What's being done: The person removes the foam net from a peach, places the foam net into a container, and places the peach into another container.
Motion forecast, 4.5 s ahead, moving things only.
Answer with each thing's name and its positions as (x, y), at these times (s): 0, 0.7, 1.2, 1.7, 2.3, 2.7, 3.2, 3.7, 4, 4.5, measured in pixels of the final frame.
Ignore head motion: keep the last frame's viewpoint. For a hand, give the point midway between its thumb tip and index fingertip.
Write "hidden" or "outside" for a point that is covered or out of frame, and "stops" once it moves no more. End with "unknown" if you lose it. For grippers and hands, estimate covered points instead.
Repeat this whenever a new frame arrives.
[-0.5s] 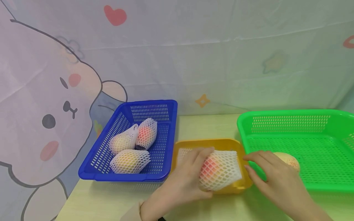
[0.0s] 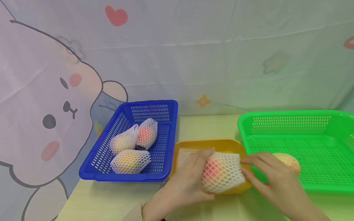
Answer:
yellow peach with red blush: (216, 173) (218, 175) (219, 176) (221, 177) (224, 178) (226, 177) (231, 174) (234, 172) (233, 173) (235, 171)
white foam net sleeve: (222, 173) (223, 175) (224, 177) (226, 178) (228, 180) (229, 180) (231, 177) (231, 176) stops
left hand: (210, 169) (212, 171) (214, 172) (215, 172) (219, 176) (221, 176) (220, 173) (214, 168) (209, 167) (208, 166)
right hand: (236, 164) (232, 168) (233, 172) (230, 173) (226, 178) (227, 179) (234, 178) (236, 176) stops

